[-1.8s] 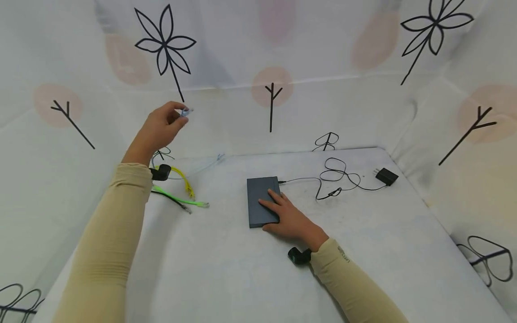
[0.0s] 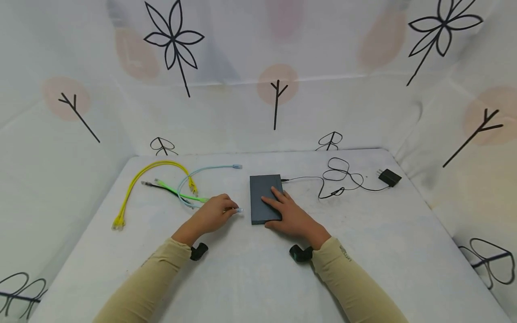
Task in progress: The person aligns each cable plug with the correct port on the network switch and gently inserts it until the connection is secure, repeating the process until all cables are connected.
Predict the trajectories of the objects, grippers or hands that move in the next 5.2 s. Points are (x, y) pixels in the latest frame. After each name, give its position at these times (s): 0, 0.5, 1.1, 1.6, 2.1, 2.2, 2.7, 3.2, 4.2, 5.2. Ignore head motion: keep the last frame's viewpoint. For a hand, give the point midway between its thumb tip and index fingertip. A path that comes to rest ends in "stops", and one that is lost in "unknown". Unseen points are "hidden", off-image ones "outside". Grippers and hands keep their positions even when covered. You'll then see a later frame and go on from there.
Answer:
left hand: (244, 212) (249, 216) (250, 216) (252, 214) (253, 212) (253, 212) (255, 211) (255, 211) (255, 212) (250, 214)

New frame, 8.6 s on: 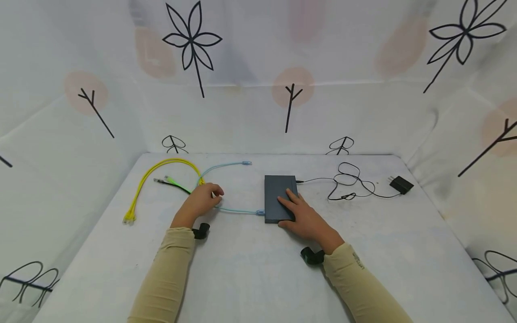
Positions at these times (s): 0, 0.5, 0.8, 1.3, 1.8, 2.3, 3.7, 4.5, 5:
green ethernet cable: (176, 183) (176, 183) (193, 193) (191, 192) (195, 192) (203, 194) (213, 195) (220, 197) (222, 199)
left hand: (229, 198) (223, 197) (222, 198) (222, 199) (227, 198) (233, 194) (241, 197) (253, 202) (257, 203)

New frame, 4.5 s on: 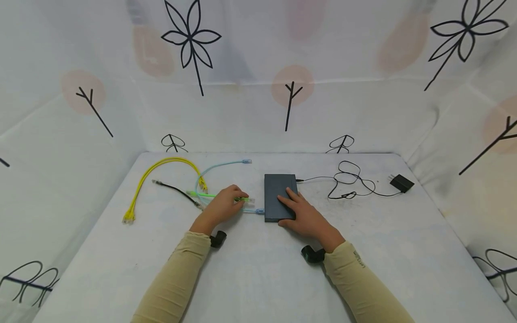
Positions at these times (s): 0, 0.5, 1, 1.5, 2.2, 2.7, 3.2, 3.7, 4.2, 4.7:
green ethernet cable: (219, 197) (222, 199) (226, 202) stops
left hand: (253, 201) (257, 202) (261, 204) stops

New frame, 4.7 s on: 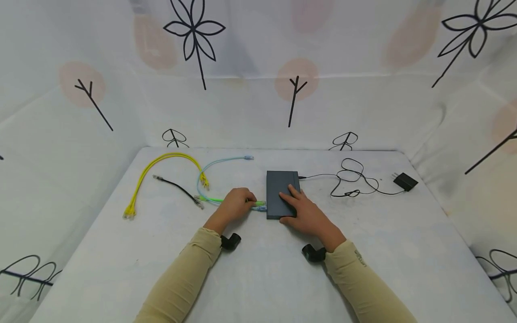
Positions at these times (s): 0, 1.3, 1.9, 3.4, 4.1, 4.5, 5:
left hand: (263, 204) (265, 204) (257, 200) (221, 197) (209, 197) (204, 200) (197, 203)

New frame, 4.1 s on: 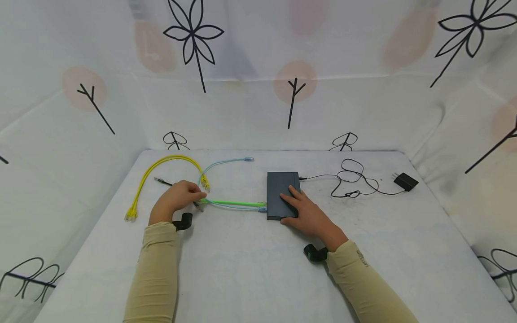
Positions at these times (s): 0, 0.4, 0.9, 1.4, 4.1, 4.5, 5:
short black ethernet cable: (170, 185) (178, 191) (175, 192) (171, 195) (190, 193) (195, 193) (205, 192)
left hand: (210, 198) (204, 201) (197, 205) (198, 207) (221, 192) (227, 193) (238, 193)

